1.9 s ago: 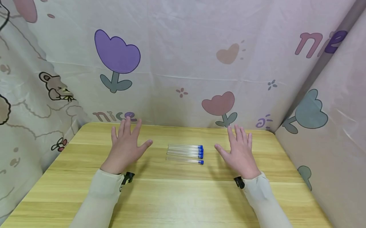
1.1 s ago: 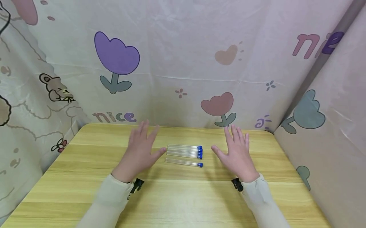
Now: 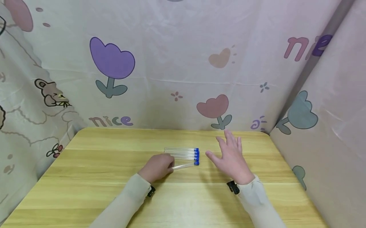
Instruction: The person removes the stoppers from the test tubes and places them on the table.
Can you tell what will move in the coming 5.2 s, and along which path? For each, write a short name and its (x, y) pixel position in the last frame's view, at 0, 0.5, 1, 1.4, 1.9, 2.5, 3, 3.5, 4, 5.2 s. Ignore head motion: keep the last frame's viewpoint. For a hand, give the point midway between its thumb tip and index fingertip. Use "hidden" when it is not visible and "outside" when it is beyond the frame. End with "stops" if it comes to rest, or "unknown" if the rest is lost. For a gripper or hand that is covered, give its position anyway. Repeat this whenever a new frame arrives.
clear test tube: (181, 167) (177, 147) (179, 149) (179, 151) (179, 151) (178, 152) (174, 155) stops
blue stopper: (197, 163) (193, 144) (197, 148) (199, 152) (199, 152) (197, 154) (191, 160) (191, 160) (193, 159) (195, 155)
left hand: (168, 170) (162, 155) (161, 155) (162, 157) (162, 157) (161, 157) (159, 160) stops
right hand: (209, 146) (204, 150) (194, 151) (194, 155) (193, 156) (192, 157) (187, 164) (187, 164) (188, 162) (190, 158)

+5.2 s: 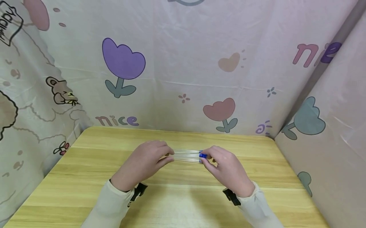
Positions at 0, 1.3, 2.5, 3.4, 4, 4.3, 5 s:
clear test tube: (184, 155) (185, 152) (190, 156) (190, 167) (187, 170) stops
blue stopper: (204, 156) (208, 150) (213, 149) (214, 149) (213, 150) (213, 151) (218, 159)
left hand: (169, 160) (168, 158) (177, 164) (178, 169) (178, 161) (168, 153) (162, 154)
right hand: (198, 160) (203, 153) (208, 152) (209, 152) (209, 154) (209, 154) (216, 162)

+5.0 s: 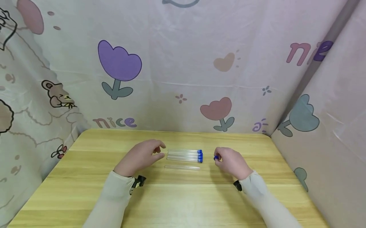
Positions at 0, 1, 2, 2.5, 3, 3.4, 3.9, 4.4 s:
blue stopper: (216, 158) (222, 164) stops
left hand: (161, 154) (161, 156) (157, 146) (163, 151) (167, 156) (168, 157) (169, 160) (169, 162)
right hand: (214, 161) (220, 167) (214, 153) (213, 154) (215, 156) (214, 157) (212, 159) (211, 159)

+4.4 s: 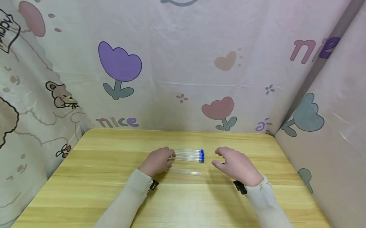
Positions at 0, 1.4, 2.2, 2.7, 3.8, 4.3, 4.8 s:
clear test tube: (185, 160) (184, 162) (188, 154) (189, 153) (192, 148) stops
blue stopper: (202, 161) (201, 161) (207, 153) (209, 149) (215, 148) stops
left hand: (170, 162) (169, 165) (168, 160) (168, 158) (169, 150) stops
right hand: (211, 159) (212, 160) (208, 150) (205, 152) (209, 151) stops

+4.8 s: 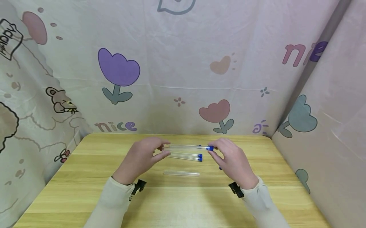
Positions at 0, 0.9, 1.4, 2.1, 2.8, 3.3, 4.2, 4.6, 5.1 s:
blue stopper: (210, 148) (210, 148) (210, 149) (208, 151) (206, 153) (208, 150) (208, 149) (208, 148) (206, 155)
right hand: (205, 151) (206, 151) (205, 152) (202, 153) (200, 156) (202, 154) (203, 152) (203, 152) (200, 158)

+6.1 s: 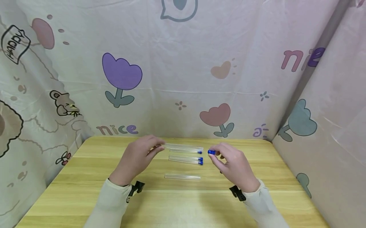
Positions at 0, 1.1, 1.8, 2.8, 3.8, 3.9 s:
clear test tube: (184, 148) (183, 161) (183, 173) (183, 176) stops
blue stopper: (212, 152) (211, 151) (210, 152) (210, 153) (212, 158) (215, 164)
left hand: (160, 149) (168, 165) (166, 171) (164, 177) (162, 162) (162, 163)
right hand: (206, 156) (206, 154) (205, 155) (205, 156) (208, 162) (211, 168)

